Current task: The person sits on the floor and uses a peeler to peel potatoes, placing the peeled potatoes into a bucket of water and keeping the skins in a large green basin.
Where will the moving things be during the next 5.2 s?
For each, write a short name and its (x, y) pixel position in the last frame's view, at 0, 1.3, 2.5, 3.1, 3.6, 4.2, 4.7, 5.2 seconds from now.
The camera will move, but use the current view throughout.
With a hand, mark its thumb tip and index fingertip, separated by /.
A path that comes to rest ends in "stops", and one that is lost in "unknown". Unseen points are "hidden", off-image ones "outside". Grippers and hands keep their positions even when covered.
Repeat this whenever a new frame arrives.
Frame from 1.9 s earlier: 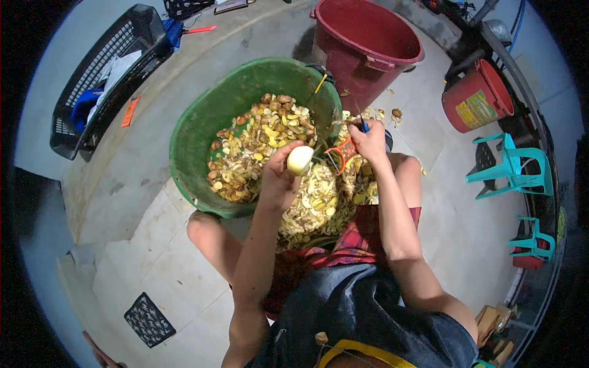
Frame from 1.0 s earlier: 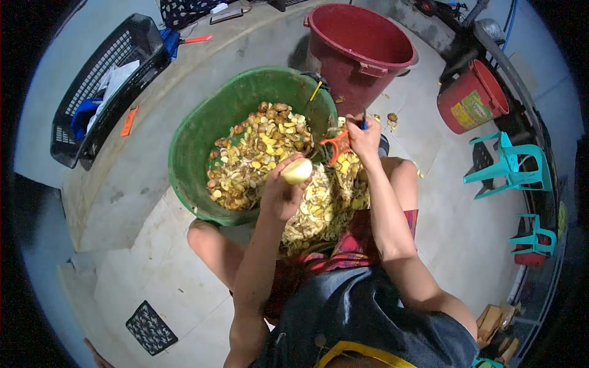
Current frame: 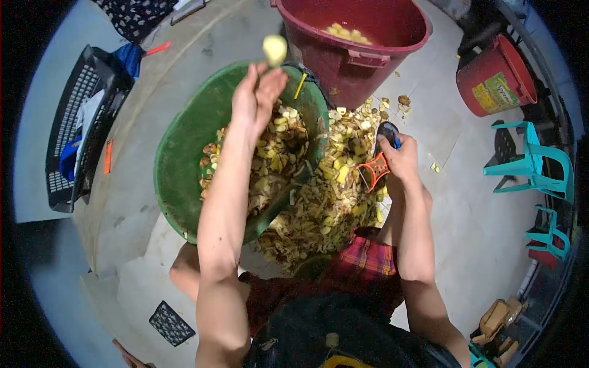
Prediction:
small potato: hidden hidden (280, 219) (284, 225) (283, 227) (287, 229) (282, 227) (266, 222)
orange peeler: (375, 170) (355, 184) (298, 201) (314, 189) (310, 201) (315, 192) (313, 207) (317, 208)
blue-handled knife: (395, 140) (359, 147) (318, 163) (333, 156) (329, 165) (335, 162) (337, 173) (329, 176)
left hand: (251, 72)/(265, 71) (285, 158)/(283, 149) (276, 234)/(275, 205) (284, 241)/(278, 208) (280, 243)/(276, 210) (287, 243)/(281, 214) (284, 243)/(282, 212) (266, 238)/(267, 204)
right hand: (378, 138)/(386, 150) (349, 151)/(364, 157) (310, 161)/(317, 167) (321, 165)/(324, 162) (317, 172)/(322, 167) (323, 167)/(330, 175) (325, 171)/(332, 176) (322, 182)/(332, 181)

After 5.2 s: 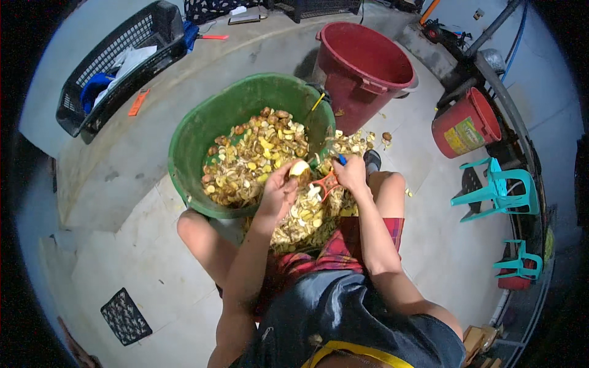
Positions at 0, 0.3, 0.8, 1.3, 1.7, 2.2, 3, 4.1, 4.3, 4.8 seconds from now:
small potato: (298, 169) (286, 165) (293, 165) (282, 165) (302, 183) (303, 177) (300, 170) (304, 182) (304, 182) (285, 169)
orange peeler: (326, 184) (302, 213) (307, 196) (303, 211) (319, 176) (326, 173) (336, 157) (327, 162) (325, 171) (325, 184)
blue-handled knife: (340, 158) (302, 181) (313, 164) (301, 182) (342, 145) (351, 144) (366, 138) (344, 134) (343, 142) (339, 158)
left hand: (299, 178)/(299, 159) (293, 179)/(281, 155) (294, 181)/(285, 158) (287, 178)/(275, 154) (300, 198)/(298, 167) (302, 189)/(302, 166) (289, 179)/(297, 161) (308, 192)/(306, 175) (305, 189)/(303, 174) (278, 168)/(283, 157)
right hand: (335, 161)/(340, 164) (308, 183)/(315, 182) (313, 176)/(321, 177) (307, 185)/(314, 185) (334, 141)/(339, 147) (341, 143)/(342, 147) (354, 138)/(354, 143) (338, 137)/(343, 146) (335, 141)/(338, 146) (335, 159)/(342, 166)

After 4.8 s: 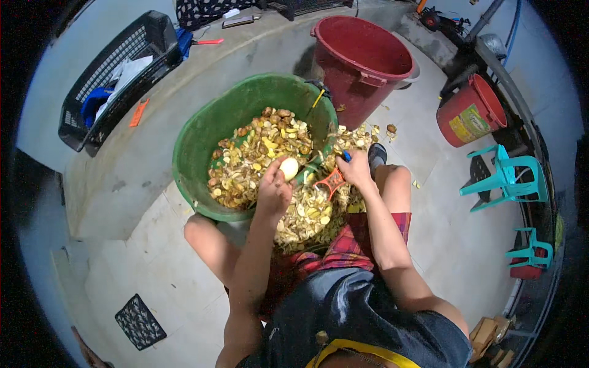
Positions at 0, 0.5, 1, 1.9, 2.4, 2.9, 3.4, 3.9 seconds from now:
small potato: (288, 169) (275, 167) (274, 166) (268, 178) (337, 44) hidden hidden hidden
orange peeler: (330, 182) (304, 208) (313, 196) (351, 181) (365, 171) (360, 172) (363, 172) (359, 175)
blue-handled knife: (343, 155) (297, 176) (314, 162) (358, 151) (375, 145) (366, 148) (370, 147) (364, 148)
left hand: (280, 169)/(286, 157) (273, 169)/(272, 159) (261, 167)/(274, 157) (263, 172)/(269, 173) (309, 86)/(308, 85) (299, 157)/(296, 149) (291, 154)/(290, 144) (259, 200)/(256, 186)
right hand: (339, 156)/(347, 163) (304, 183)/(312, 183) (317, 171)/(327, 172) (355, 159)/(365, 160) (370, 150)/(377, 155) (366, 151)/(371, 155) (368, 151)/(374, 155) (361, 152)/(368, 156)

